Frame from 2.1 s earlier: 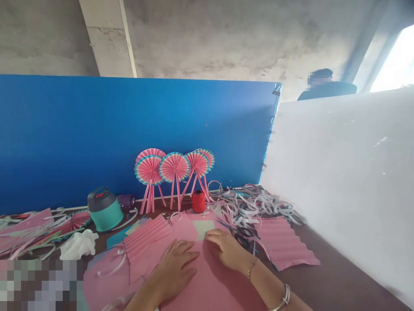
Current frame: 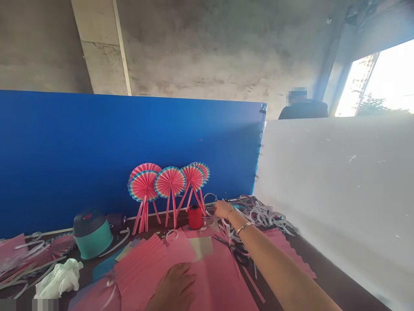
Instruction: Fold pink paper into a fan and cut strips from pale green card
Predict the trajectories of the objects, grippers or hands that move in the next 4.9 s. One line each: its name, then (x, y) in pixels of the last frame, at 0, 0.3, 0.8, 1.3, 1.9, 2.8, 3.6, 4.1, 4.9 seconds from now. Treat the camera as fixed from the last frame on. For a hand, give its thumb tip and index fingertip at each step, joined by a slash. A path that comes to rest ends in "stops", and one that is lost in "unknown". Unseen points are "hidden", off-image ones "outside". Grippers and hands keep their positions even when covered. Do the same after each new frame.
white tape roll: hidden hidden hidden hidden hidden hidden hidden (207, 222) (192, 254)
bunch of white paper scraps: (241, 222) (241, 222) (241, 222) (241, 222) (235, 228) (240, 227) (242, 225) (237, 227) (237, 227)
left hand: (190, 292)/(196, 279) (187, 298)/(196, 279) (190, 293)/(197, 280) (184, 292)/(192, 278) (189, 290)/(196, 278) (189, 291)/(195, 278) (187, 289)/(193, 276) (181, 271)/(187, 259) (178, 257)/(180, 249)
right hand: (213, 211)/(214, 207) (199, 201)/(201, 198) (214, 219)/(206, 208) (258, 226)/(250, 227) (246, 223)/(240, 220) (254, 224)/(249, 224) (243, 204)/(242, 206) (220, 222)/(215, 220) (206, 253)/(201, 254)

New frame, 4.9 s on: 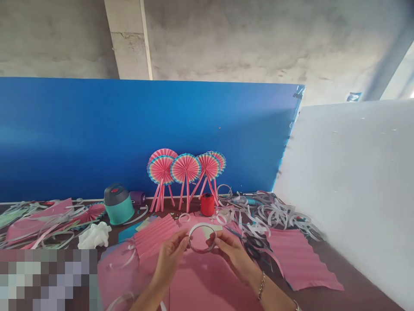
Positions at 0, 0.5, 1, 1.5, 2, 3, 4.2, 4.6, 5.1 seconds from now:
white tape roll: (202, 238) (201, 240) (217, 237) (228, 228) (227, 228) (227, 221) (225, 218) (221, 217) (220, 216)
white tape backing strip: hidden hidden (193, 237) (196, 237) (197, 243) (196, 229) (193, 227) (195, 235) (197, 245)
left hand: (189, 238)/(191, 231) (187, 237)/(191, 234) (176, 228)/(175, 235) (171, 236)/(173, 240) (167, 246)/(169, 250) (169, 232)/(171, 235) (165, 219)/(168, 220) (168, 235)/(171, 240) (165, 248)/(168, 253)
right hand: (216, 240)/(211, 239) (216, 245)/(208, 240) (222, 245)/(222, 251) (232, 234)/(228, 242) (230, 236)/(226, 242) (231, 228)/(226, 236) (221, 238)/(217, 244) (224, 232)/(220, 227) (227, 238)/(222, 228)

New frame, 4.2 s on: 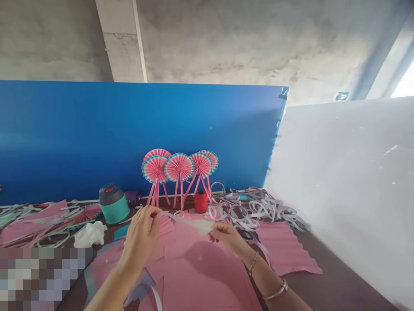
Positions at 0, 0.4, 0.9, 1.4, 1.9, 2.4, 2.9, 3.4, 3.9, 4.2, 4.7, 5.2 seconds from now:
white tape backing strip: (186, 221) (189, 230) (190, 239) stops
left hand: (158, 215)/(161, 215) (163, 231)/(165, 236) (160, 243)/(163, 249) (160, 248)/(163, 253) (159, 250)/(163, 255) (159, 250)/(162, 256) (159, 250)/(162, 255) (159, 250)/(162, 256) (160, 250)/(162, 256) (160, 250)/(162, 255) (159, 251)/(163, 249) (166, 251)/(168, 251)
right hand: (211, 231)/(209, 236) (216, 226)/(212, 222) (219, 232)/(215, 223) (220, 232)/(215, 223) (220, 233)/(215, 225) (219, 232)/(215, 226) (219, 232)/(215, 226) (219, 234)/(214, 226) (219, 234)/(214, 226) (219, 234)/(214, 226) (222, 232)/(215, 226) (217, 237)/(213, 237)

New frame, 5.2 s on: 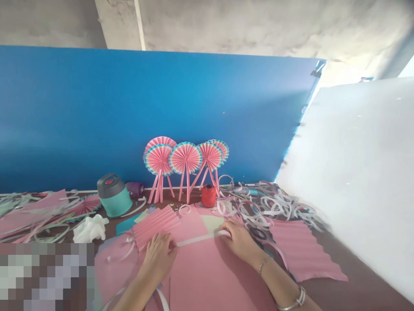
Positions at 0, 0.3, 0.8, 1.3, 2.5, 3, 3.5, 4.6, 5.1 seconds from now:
flat pink paper sheet: (207, 276) (207, 274) (205, 275) (204, 269) (199, 270) (207, 272) (208, 272) (208, 274) (208, 276)
white tape backing strip: (199, 238) (199, 234) (200, 246) (201, 231) (198, 230) (224, 240) (228, 237) stops
left hand: (172, 248)/(174, 247) (180, 241)/(180, 239) (196, 250)/(199, 252) (179, 232)/(178, 245) (182, 234)/(179, 237) (185, 241)/(187, 243) (187, 242)/(189, 244) (185, 243)/(188, 247) (185, 243)/(187, 248)
right hand: (227, 235)/(223, 234) (225, 231)/(224, 235) (204, 247)/(205, 253) (228, 230)/(231, 236) (223, 228)/(216, 226) (192, 236)/(188, 241) (193, 240)/(187, 242) (192, 242)/(188, 247) (193, 243)/(186, 246)

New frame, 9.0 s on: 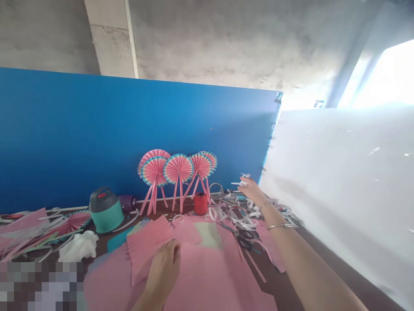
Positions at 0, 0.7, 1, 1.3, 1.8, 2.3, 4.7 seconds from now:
white tape roll: (213, 213) (213, 213) (212, 214) (189, 239) stops
bunch of white paper scraps: (243, 217) (244, 213) (249, 209) (249, 209) (245, 210) (246, 198) (246, 197)
left hand: (176, 249)/(180, 256) (172, 250)/(176, 251) (174, 251)/(180, 230) (183, 256)/(191, 257) (183, 254)/(190, 257) stops
right hand: (239, 188)/(238, 181) (239, 211)/(238, 216) (221, 223)/(217, 226) (221, 230)/(214, 229) (235, 206)/(236, 204) (247, 205)/(246, 203) (244, 180)/(246, 179)

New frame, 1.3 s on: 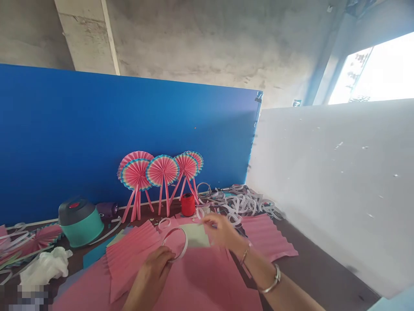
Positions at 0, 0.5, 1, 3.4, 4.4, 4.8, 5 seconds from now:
black-handled scissors: (227, 234) (227, 234) (227, 234) hidden hidden (231, 171) (223, 181)
bunch of white paper scraps: (233, 208) (231, 207) (231, 196) (231, 195) (228, 199) (236, 199) (236, 199)
right hand: (207, 230)/(201, 229) (222, 204)/(223, 201) (233, 202)/(233, 200) (230, 178)/(232, 176) (221, 186)/(223, 183) (232, 164)/(232, 167) (218, 182)/(220, 185)

